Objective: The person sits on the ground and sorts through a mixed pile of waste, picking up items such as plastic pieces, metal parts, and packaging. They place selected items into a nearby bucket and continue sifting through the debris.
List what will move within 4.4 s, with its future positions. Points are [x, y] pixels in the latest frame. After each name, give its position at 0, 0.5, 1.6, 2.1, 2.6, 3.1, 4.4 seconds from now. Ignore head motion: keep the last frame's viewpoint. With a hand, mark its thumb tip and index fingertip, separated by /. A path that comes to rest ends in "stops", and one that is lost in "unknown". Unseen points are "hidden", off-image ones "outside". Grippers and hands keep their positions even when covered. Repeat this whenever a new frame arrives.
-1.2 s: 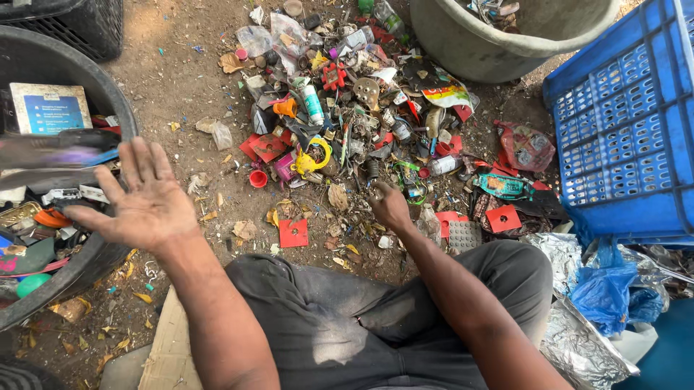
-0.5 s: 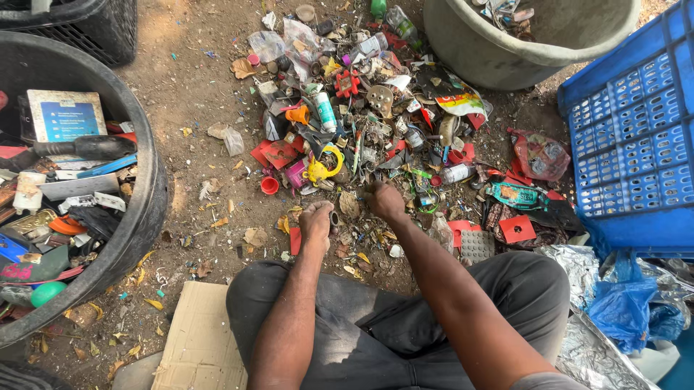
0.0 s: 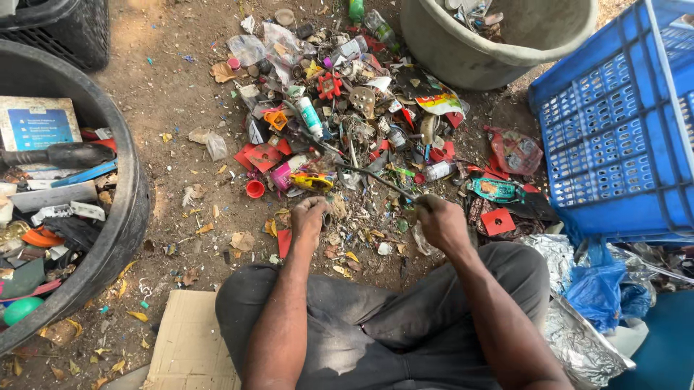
short dark metal tube fitting: [326, 220] [342, 231] hidden [353, 231] [346, 233] hidden [367, 204]
thin black cable: [374, 177] [346, 254] [377, 199] [350, 194] [360, 180] [365, 210] hidden
left hand: [326, 202]/[326, 197] [350, 210]/[352, 210] [352, 202]/[342, 187] [364, 215]/[370, 214] [355, 214]/[365, 207] [364, 211]/[359, 219] [340, 196]/[356, 209]
right hand: [418, 207]/[418, 202] [426, 292]/[415, 282] [390, 218]/[383, 222] [381, 224]/[375, 229] [382, 217]/[377, 219] [379, 224]/[373, 223] [374, 212]/[365, 205]

